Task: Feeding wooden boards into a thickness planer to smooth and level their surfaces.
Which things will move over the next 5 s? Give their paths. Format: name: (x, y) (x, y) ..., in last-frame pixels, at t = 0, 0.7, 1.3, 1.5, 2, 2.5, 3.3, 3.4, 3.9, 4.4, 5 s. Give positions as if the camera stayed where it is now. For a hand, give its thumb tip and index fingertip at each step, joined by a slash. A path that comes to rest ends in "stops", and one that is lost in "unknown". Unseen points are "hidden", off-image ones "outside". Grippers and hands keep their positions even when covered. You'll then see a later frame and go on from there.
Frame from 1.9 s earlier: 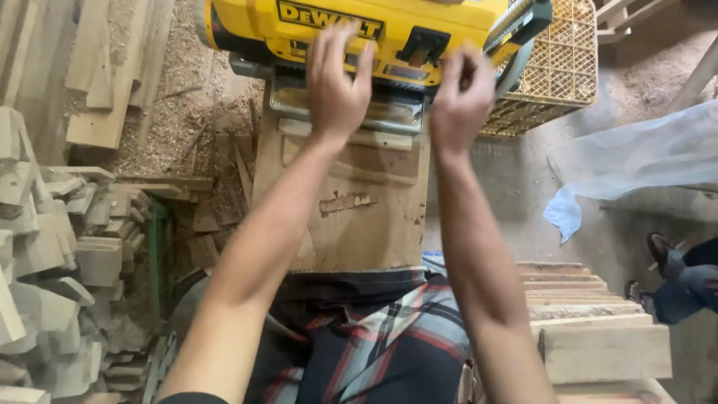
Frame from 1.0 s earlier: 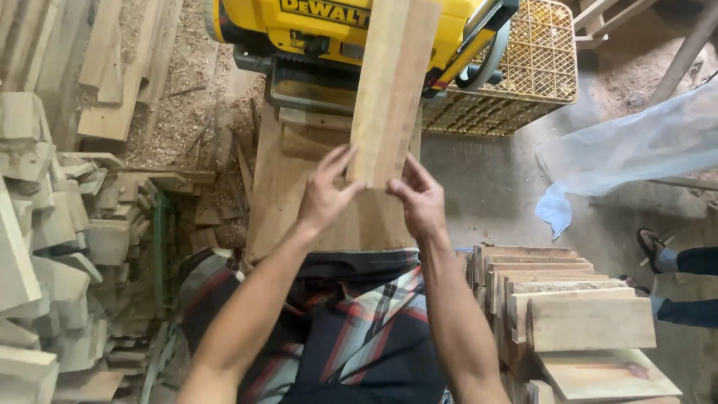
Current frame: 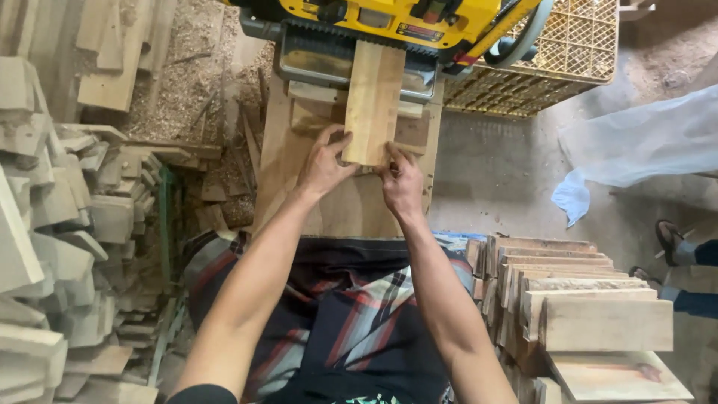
pale striped wooden board: (374, 101) (381, 66) (380, 56) (378, 55) (379, 55) (378, 47) hidden hidden hidden hidden hidden
left hand: (358, 167)/(351, 136) (367, 95)/(360, 68) (368, 78)/(360, 54) (369, 70)/(353, 47) (357, 75)/(356, 67) (384, 87)/(361, 50) (380, 98)/(359, 53) (380, 113)/(359, 62) (364, 162)/(355, 133) (467, 275)/(475, 250) (558, 338)/(574, 312)
right hand: (377, 166)/(390, 143) (401, 94)/(397, 86) (391, 77)/(397, 94) (391, 74)/(403, 90) (394, 83)/(402, 67) (382, 87)/(399, 58) (390, 98)/(400, 58) (392, 110)/(400, 67) (398, 163)/(399, 132) (498, 304)/(509, 277) (572, 365)/(579, 365)

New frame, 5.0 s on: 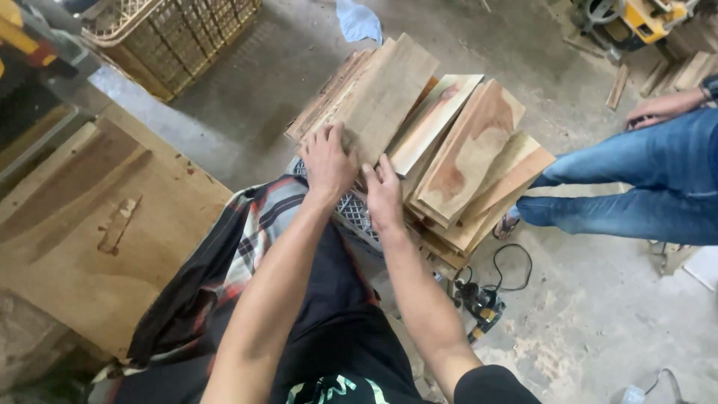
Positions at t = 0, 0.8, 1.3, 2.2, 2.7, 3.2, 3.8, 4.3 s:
grey-beige board with dark reverse: (384, 99) (414, 117) (275, 97) (265, 147) stops
rough brown streaked board: (350, 92) (350, 92) (365, 101) (368, 100) (344, 115) (110, 177) (56, 168) (44, 161)
left hand: (356, 153)/(342, 125) (403, 205)/(388, 167) (239, 124)/(235, 118) (344, 145)/(326, 122) (326, 186)/(309, 152) (156, 251)/(96, 240) (104, 222)/(49, 215) (80, 211)/(27, 199)
right hand: (364, 164)/(383, 153) (395, 201)/(387, 178) (345, 154)/(374, 136) (345, 153)/(367, 133) (333, 184)/(332, 159) (158, 224)/(152, 188) (103, 209)/(80, 187) (89, 190)/(65, 173)

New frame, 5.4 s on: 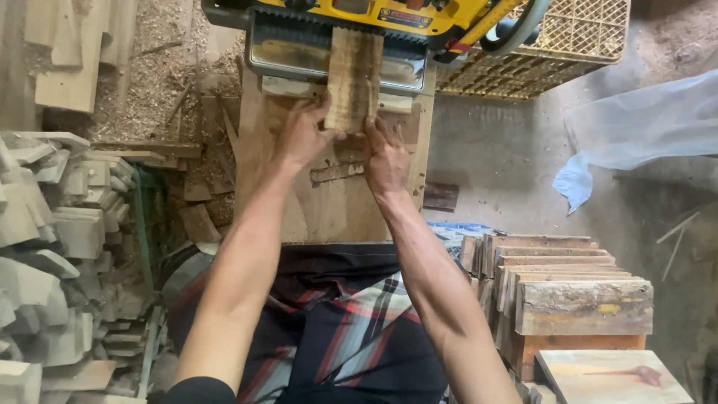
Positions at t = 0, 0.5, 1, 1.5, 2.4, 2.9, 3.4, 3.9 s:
rough brown streaked board: (353, 81) (351, 77) (350, 76) (349, 71) (348, 78) (366, 82) (385, 87) (385, 87)
left hand: (339, 141)/(330, 104) (338, 132)/(330, 91) (349, 125)/(310, 55) (343, 125)/(317, 62) (348, 123)/(322, 72) (468, 44)/outside unknown
right hand: (358, 133)/(366, 118) (358, 127)/(367, 114) (362, 122)/(399, 82) (363, 127)/(398, 74) (390, 117)/(401, 91) outside/(550, 13) (506, 52)/(513, 39) (496, 77)/(492, 48)

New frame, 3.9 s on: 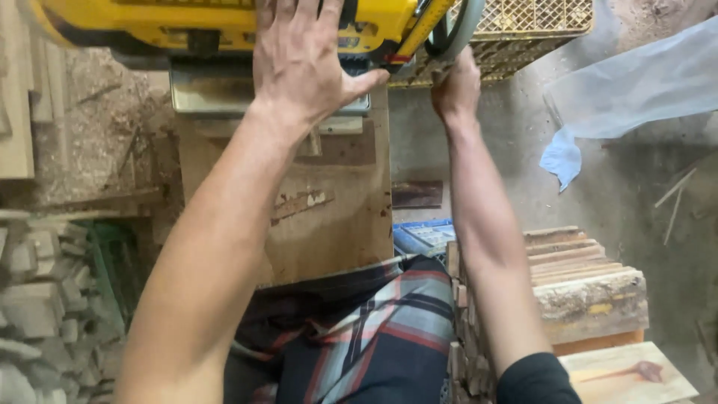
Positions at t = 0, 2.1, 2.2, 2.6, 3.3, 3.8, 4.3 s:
rough brown streaked board: (311, 143) (311, 143) (311, 143) (311, 143) (271, 91) (267, 78) (272, 79)
grey planer crank handwheel: (454, 22) (462, 2) (459, 11) stops
left hand: (388, 77)/outside (364, 20)/outside unknown
right hand: (450, 77)/(441, 47) (460, 37)/(458, 26) (446, 45)/(445, 37) (419, 82)/(432, 65) (308, 120)/(330, 96) (308, 106)/(326, 96) (345, 93)/(349, 90)

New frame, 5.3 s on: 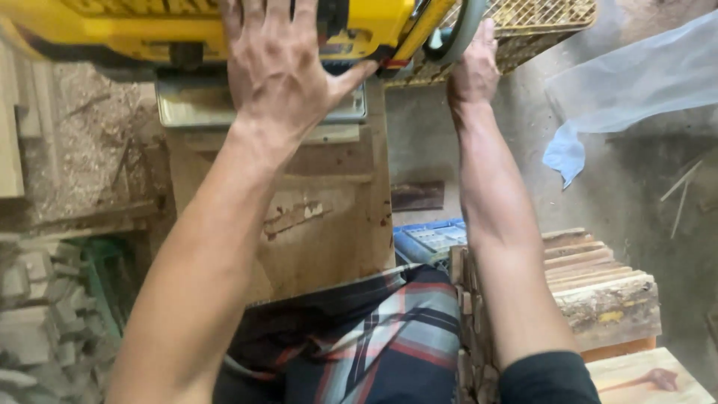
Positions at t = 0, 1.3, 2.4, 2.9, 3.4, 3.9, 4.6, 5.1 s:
right hand: (471, 55)/(480, 15) (297, 85)/(324, 90) (318, 137)/(314, 107) (313, 160)/(318, 108) (327, 159)/(320, 110) (332, 164)/(320, 116) (455, 122)/(473, 87) (468, 54)/(464, 40)

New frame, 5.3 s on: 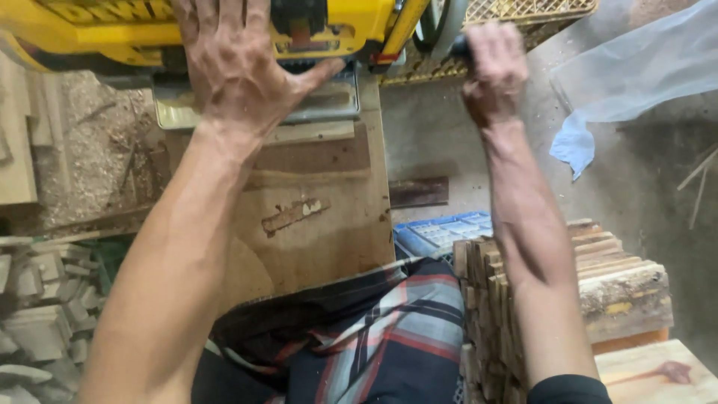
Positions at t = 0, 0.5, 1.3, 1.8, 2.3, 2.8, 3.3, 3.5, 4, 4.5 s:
bark-edged board with yellow face: (619, 301) (619, 301) (619, 301) (619, 301) (619, 301) (619, 301) (650, 360) (625, 374) (457, 284) (390, 257)
grey planer crank handwheel: (442, 22) (440, 12) (436, 34) (436, 43) (442, 58) hidden hidden hidden hidden hidden
left hand: (346, 63)/outside (361, 64)/outside unknown
right hand: (474, 39)/(471, 31) outside (455, 68)/(447, 28) (439, 92)/(450, 46) (410, 213)/(420, 180) (534, 376)/(556, 357) outside/(601, 391) outside/(595, 403) (476, 374)/(463, 351) (366, 361)/(379, 320)

